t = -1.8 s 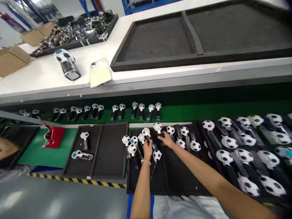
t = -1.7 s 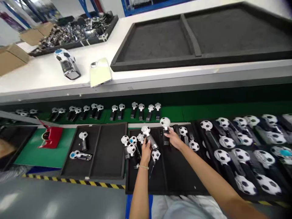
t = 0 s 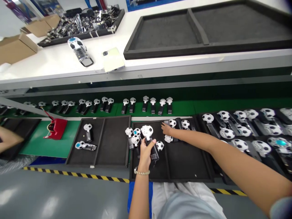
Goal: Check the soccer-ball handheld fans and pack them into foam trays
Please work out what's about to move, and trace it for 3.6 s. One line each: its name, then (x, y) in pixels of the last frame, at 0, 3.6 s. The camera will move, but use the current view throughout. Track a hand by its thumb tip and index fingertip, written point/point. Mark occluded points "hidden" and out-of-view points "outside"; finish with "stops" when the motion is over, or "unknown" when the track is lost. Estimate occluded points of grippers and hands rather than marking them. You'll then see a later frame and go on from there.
soccer-ball handheld fan: (149, 137) (185, 147)
left hand: (155, 139)/(150, 138) (155, 138)/(156, 133)
right hand: (164, 132)/(163, 133) (186, 156)/(180, 150)

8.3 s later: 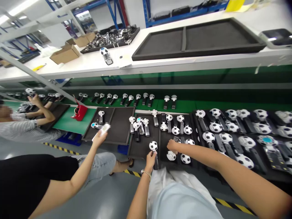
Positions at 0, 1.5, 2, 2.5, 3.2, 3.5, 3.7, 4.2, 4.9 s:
soccer-ball handheld fan: (155, 116) (144, 116) (122, 123) (123, 126) stops
soccer-ball handheld fan: (174, 101) (177, 98) (164, 96) (160, 100) (152, 109) (155, 118) (155, 119) (152, 121) (153, 116)
soccer-ball handheld fan: hidden hidden hidden (133, 110) (128, 122) (132, 127) (142, 135) (145, 126) (150, 127)
right hand: (172, 153)/(169, 151) (169, 104)/(177, 104) (165, 100)/(164, 103) unknown

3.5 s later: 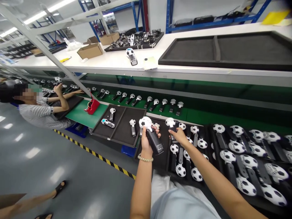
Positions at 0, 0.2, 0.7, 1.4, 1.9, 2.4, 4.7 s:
soccer-ball handheld fan: (172, 125) (169, 125) (164, 127) (166, 122) (166, 122) (166, 122) hidden
soccer-ball handheld fan: (150, 131) (154, 140) (156, 131) (160, 132) stops
soccer-ball handheld fan: hidden hidden hidden (156, 126) (153, 124) (126, 120) (120, 127)
soccer-ball handheld fan: (180, 107) (180, 107) (180, 107) (180, 107) (180, 107) (189, 107) (162, 112)
left hand: (144, 126)/(153, 129) (158, 137)/(158, 140) (163, 128)/(164, 124) (159, 131)/(156, 128) (154, 128)/(152, 124) (129, 123)/(126, 121) (148, 117)/(153, 118)
right hand: (169, 131)/(173, 128) (165, 130)/(170, 126) (166, 128)/(164, 119) (160, 129)/(164, 124) (161, 124)/(163, 125) (180, 110)/(187, 112) (166, 116)/(158, 123)

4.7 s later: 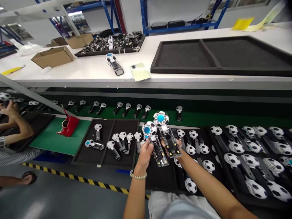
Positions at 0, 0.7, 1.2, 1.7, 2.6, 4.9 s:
soccer-ball handheld fan: (166, 131) (174, 133) (165, 140) (166, 135) hidden hidden
soccer-ball handheld fan: (154, 141) (126, 140) (134, 147) (143, 150) (144, 147) hidden
soccer-ball handheld fan: (148, 141) (148, 141) (148, 141) (148, 141) (156, 139) hidden
left hand: (152, 141)/(155, 138) (129, 138)/(127, 136) (136, 145)/(137, 146) (145, 147)/(146, 148) (149, 150)/(145, 147) (165, 111)/(161, 110)
right hand: (174, 138)/(163, 145) (170, 142)/(168, 141) (162, 140)/(157, 135) (153, 138)/(154, 132) (152, 136)/(155, 138) unknown

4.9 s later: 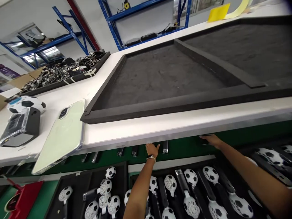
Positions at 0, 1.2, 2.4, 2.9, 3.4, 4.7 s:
soccer-ball handheld fan: hidden (138, 217) outside outside outside outside
soccer-ball handheld fan: hidden (119, 209) (116, 216) stops
left hand: (158, 144)/(153, 141) outside outside unknown

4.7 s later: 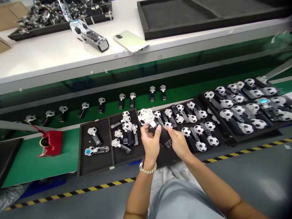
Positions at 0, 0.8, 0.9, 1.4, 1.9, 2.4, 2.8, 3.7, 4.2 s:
soccer-ball handheld fan: (153, 125) (172, 133) (166, 128) (165, 138) (171, 135) (180, 145) (154, 149) (88, 160) hidden
soccer-ball handheld fan: (163, 92) (163, 92) (163, 92) (169, 87) (177, 88) (184, 114) (177, 135) (175, 145) hidden
left hand: (159, 126)/(152, 126) (175, 142)/(171, 135) (167, 142)/(162, 134) (164, 152)/(159, 147) (176, 151)/(171, 143) (176, 136)/(173, 136) (141, 149)/(140, 150) (142, 144)/(139, 141) (155, 98)/(149, 99)
right hand: (168, 127)/(159, 127) (175, 134)/(167, 131) (170, 130)/(162, 125) (166, 96)/(173, 94) (179, 101)/(178, 102) (186, 130)/(184, 132) (180, 149)/(177, 144) (168, 135)/(170, 133) (166, 90)/(172, 88)

